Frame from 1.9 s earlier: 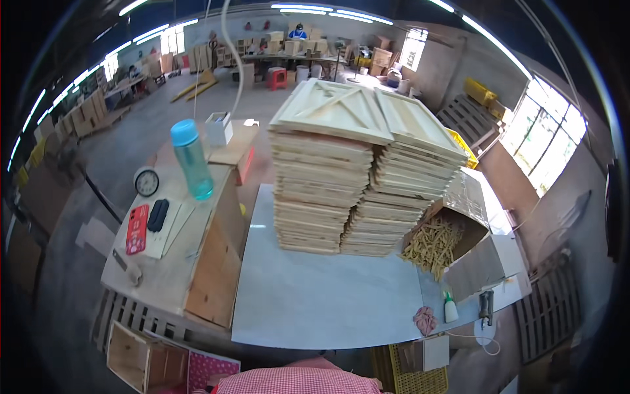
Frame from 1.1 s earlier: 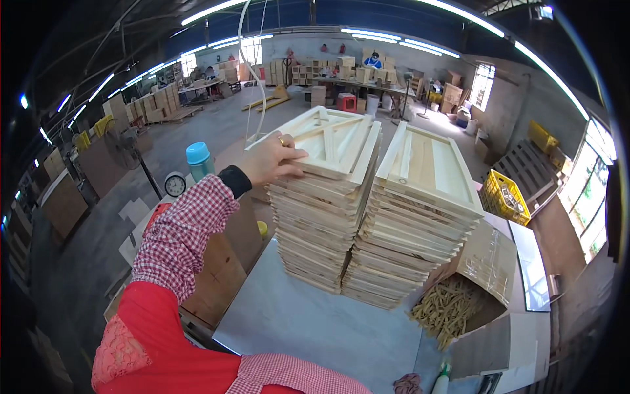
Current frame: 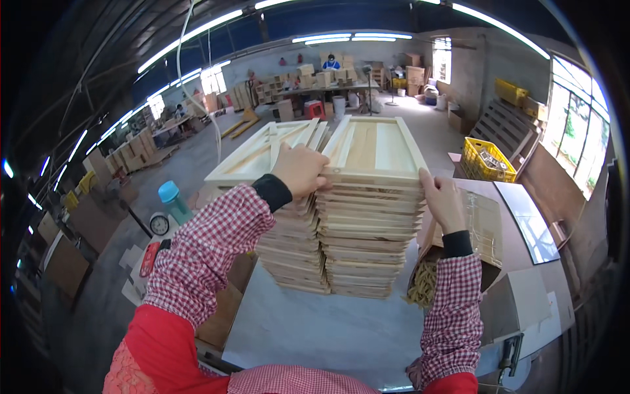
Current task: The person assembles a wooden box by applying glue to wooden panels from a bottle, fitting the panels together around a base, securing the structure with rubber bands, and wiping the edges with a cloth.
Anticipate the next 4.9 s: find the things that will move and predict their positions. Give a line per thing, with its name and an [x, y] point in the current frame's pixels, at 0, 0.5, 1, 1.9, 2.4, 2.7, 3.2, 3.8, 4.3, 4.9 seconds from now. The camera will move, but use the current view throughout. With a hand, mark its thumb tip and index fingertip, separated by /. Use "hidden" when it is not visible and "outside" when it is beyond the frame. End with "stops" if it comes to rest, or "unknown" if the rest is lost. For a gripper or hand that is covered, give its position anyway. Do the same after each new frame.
grooved wooden panel with dark grain: hidden hidden [258, 290] [284, 351] [310, 357] [321, 352] [321, 354] [315, 357] [311, 369] [319, 364]
grooved wooden panel with brown center stripe: [374, 148] [377, 197] hidden hidden hidden hidden hidden hidden [341, 382] [348, 371]
left hand: [326, 186]/[320, 168] [341, 236]/[356, 196] [257, 325]/[257, 312] [253, 375]/[266, 379] [278, 389]/[294, 393] [302, 387]/[319, 386] [310, 384]/[325, 383] [307, 381]/[313, 378] outside/[300, 390] [303, 393]/[304, 386]
right hand: [423, 175]/[432, 191] [443, 241]/[440, 262] outside outside outside outside outside [335, 315]/[340, 306] [332, 337]/[337, 326] [461, 349]/[476, 345]

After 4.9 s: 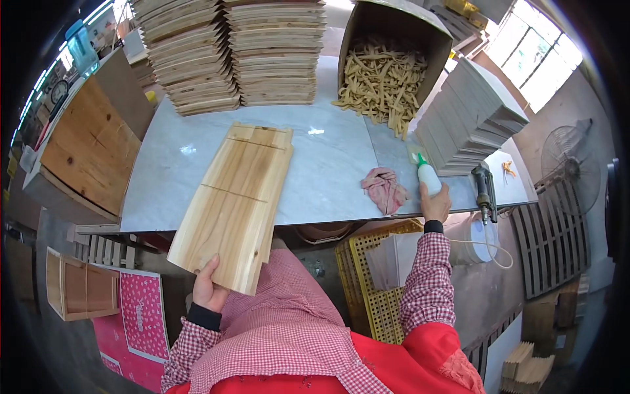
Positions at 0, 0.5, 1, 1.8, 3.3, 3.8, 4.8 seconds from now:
white glue bottle with green nozzle: [428, 176] [435, 151] [297, 125] [318, 130] [271, 183] [340, 200] [341, 173]
grooved wooden panel with dark grain: [230, 205] [249, 214] [244, 219] [246, 212] [246, 220] [247, 216] [247, 211]
left hand: [215, 258]/[219, 248] [226, 269]/[225, 259] [229, 274]/[229, 267] [234, 260]/[233, 254] [237, 257]/[235, 252] [229, 253]/[233, 245] [220, 248]/[227, 241]
right hand: [425, 184]/[443, 182] [436, 154]/[443, 155] [297, 119]/[311, 113] [318, 127]/[330, 116] [273, 180]/[281, 160] [348, 191]/[354, 181] [349, 164]/[352, 164]

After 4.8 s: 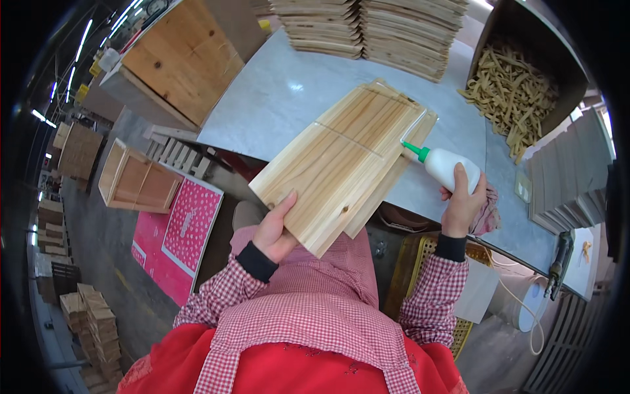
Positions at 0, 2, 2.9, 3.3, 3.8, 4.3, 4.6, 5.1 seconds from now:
white glue bottle with green nozzle: [449, 168] [429, 175] [433, 160] [453, 185] [474, 134] [456, 166] [426, 217] [417, 210]
grooved wooden panel with brown center stripe: [379, 197] [379, 197] [352, 157] [357, 153] [359, 149] [361, 144] [360, 138] [349, 123]
right hand: [461, 163]/[463, 164] [445, 174]/[446, 172] [435, 159]/[451, 147] [465, 182]/[469, 181] [484, 129]/[487, 138] [469, 160]/[472, 162] [440, 210]/[447, 201] [431, 210]/[440, 197]

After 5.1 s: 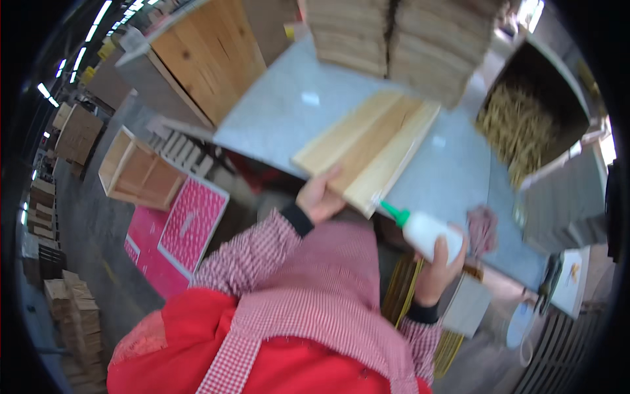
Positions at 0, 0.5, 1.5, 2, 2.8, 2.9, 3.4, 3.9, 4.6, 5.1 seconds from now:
white glue bottle with green nozzle: [430, 235] [458, 204] hidden hidden [495, 149] [501, 154] [441, 138] [411, 106] [419, 159] [369, 151]
grooved wooden panel with brown center stripe: [367, 148] [301, 124] [278, 112] stops
pale grooved wooden panel with small knots: hidden hidden hidden hidden [290, 71] [312, 110] [353, 179] [349, 177] [334, 186] [329, 191]
left hand: [338, 166]/[349, 161] [267, 159]/[266, 174] unknown
right hand: [444, 236]/[450, 225] [472, 211]/[471, 204] [450, 184]/[470, 190] [469, 167]/[467, 164] [503, 176]/[501, 169] [518, 168]/[502, 160] [450, 135]/[456, 136] [414, 100]/[426, 92] [430, 153]/[437, 147] [372, 148]/[386, 132]

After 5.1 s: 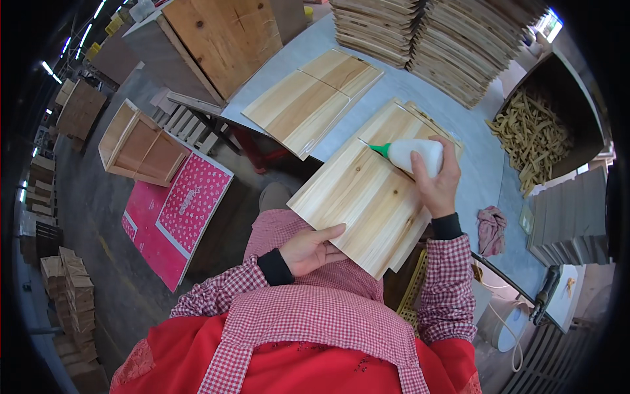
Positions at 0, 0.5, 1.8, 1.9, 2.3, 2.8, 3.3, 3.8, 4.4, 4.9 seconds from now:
white glue bottle with green nozzle: [413, 157] [470, 218] [474, 215] [467, 229] [460, 235] [472, 225] [470, 208] [457, 140] [478, 146] [434, 161]
pale grooved wooden panel with small knots: [366, 189] [371, 185] [375, 177] [375, 170] [378, 152] [333, 78] hidden hidden hidden hidden
pale grooved wooden panel with dark knots: [411, 241] [411, 241] [411, 241] [411, 241] [411, 241] [411, 241] [411, 241] [411, 241] [393, 176] [385, 180]
left hand: [341, 227]/[346, 223] [340, 220]/[347, 221] [335, 207]/[347, 202] [336, 197]/[348, 192] [347, 174]/[359, 170] [273, 142]/[289, 124] unknown
right hand: [418, 154]/[432, 140] [478, 218]/[489, 209] [489, 213]/[492, 206] [482, 227]/[487, 216] [474, 235]/[485, 220] [491, 234]/[491, 214] [487, 216]/[484, 206] [465, 137]/[472, 139] [482, 142]/[492, 136] [442, 156]/[451, 153]

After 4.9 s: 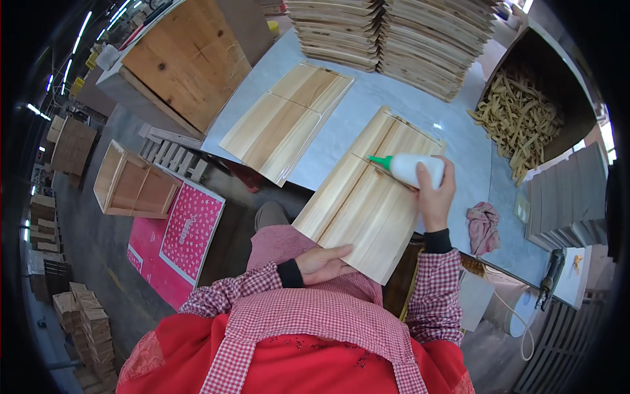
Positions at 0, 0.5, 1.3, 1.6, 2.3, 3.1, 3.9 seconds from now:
white glue bottle with green nozzle: [414, 169] [430, 182] [486, 168] [480, 172] [458, 232] [477, 168] [516, 230]
pale grooved wooden panel with dark knots: [366, 195] [366, 195] [371, 189] [368, 186] [373, 155] [370, 171] [356, 139]
left hand: [350, 247]/[364, 242] [347, 243]/[361, 237] [325, 236]/[342, 229] [325, 234]/[342, 227] [340, 195]/[358, 190] [330, 215]/[347, 207] [306, 204]/[325, 194]
right hand: [421, 164]/[431, 158] [434, 181]/[447, 169] [500, 168]/[499, 171] [495, 169]/[497, 170] [471, 241]/[484, 226] [487, 168]/[500, 163] [516, 239]/[525, 246]

